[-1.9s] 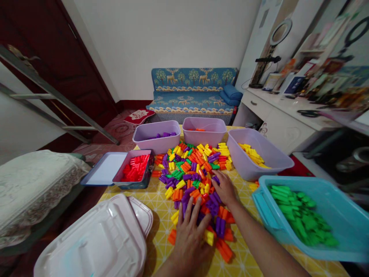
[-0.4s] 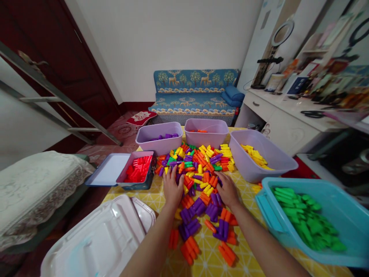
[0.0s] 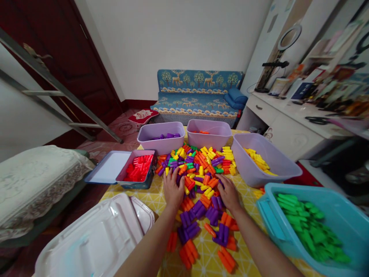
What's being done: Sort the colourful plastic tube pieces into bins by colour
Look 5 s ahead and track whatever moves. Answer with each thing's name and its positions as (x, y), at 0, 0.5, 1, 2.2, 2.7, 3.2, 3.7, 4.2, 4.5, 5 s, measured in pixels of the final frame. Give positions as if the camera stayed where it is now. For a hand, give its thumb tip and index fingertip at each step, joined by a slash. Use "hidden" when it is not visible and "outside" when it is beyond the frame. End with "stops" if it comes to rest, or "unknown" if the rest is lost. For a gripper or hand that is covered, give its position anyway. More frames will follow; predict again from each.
left hand: (182, 177)/(178, 168) (181, 177)/(179, 168) (179, 178)/(179, 169) (188, 182)/(189, 178) (187, 184)/(186, 171) unknown
right hand: (219, 183)/(216, 175) (222, 175)/(219, 172) (194, 188)/(191, 183) (199, 175)/(198, 187) (185, 190)/(186, 189) (184, 174)/(181, 173) (209, 183)/(211, 179) (206, 182)/(206, 179) (208, 179)/(210, 176) (214, 176)/(214, 176)

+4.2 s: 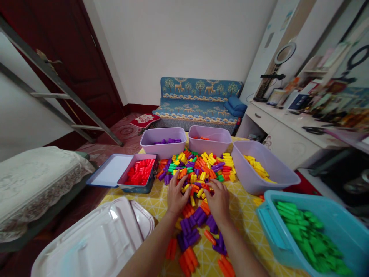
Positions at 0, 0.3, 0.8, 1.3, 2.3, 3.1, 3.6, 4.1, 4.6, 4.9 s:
yellow tube piece: hidden hidden hidden hidden hidden hidden (202, 177) (201, 176) (202, 179) (232, 163)
right hand: (207, 188)/(206, 185) (209, 184)/(210, 181) (214, 182)/(214, 181) (209, 177)/(209, 175) (203, 190)/(200, 183) (203, 184)/(202, 182) (215, 174)/(214, 170) (203, 186)/(200, 176) (202, 183)/(204, 179) (233, 168)/(236, 166)

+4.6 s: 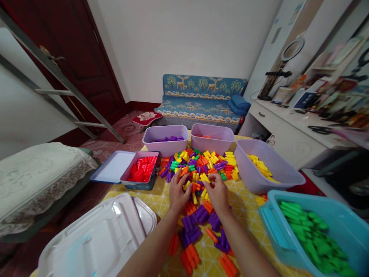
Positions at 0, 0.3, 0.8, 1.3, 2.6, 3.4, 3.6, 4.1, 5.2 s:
yellow tube piece: (205, 178) (236, 162) hidden hidden hidden hidden hidden hidden hidden
left hand: (190, 184)/(190, 174) (190, 184)/(190, 174) (190, 184)/(189, 174) (190, 184)/(189, 174) (189, 184)/(189, 174) (189, 183)/(191, 174) (189, 183)/(191, 174) (189, 183)/(191, 175) (197, 170)/(196, 168)
right hand: (205, 181)/(207, 177) (237, 167)/(239, 165) (261, 167)/(260, 166) (220, 248)/(231, 220) (213, 195)/(210, 187) (210, 197)/(208, 188) stops

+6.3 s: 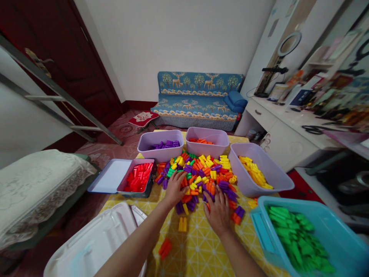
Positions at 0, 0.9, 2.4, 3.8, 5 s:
purple tube piece: hidden (208, 196) (165, 148) hidden hidden
green tube piece: (171, 173) (171, 173) (171, 173) hidden (191, 192)
left hand: (187, 187)/(187, 174) (206, 204)/(210, 193) (164, 149)/(162, 145) (176, 180)/(179, 171) (189, 201)/(191, 185)
right hand: (206, 202)/(205, 191) (211, 202)/(216, 188) (210, 200)/(208, 186) (209, 200)/(208, 187) (194, 196)/(192, 193)

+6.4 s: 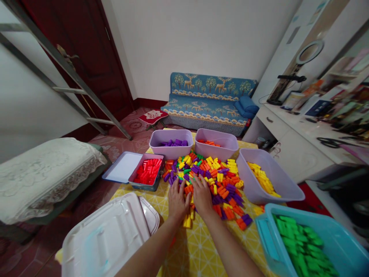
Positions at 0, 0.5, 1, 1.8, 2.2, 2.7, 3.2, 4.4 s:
green tube piece: (194, 182) (194, 184) (199, 187) (288, 212) (287, 207) hidden hidden hidden
right hand: (197, 188)/(190, 179) (196, 188)/(193, 182) (203, 191)/(198, 186) (282, 211)/(277, 206) (287, 209)/(279, 198) (231, 195)/(228, 193) (206, 196)/(203, 186) (203, 196)/(208, 183)

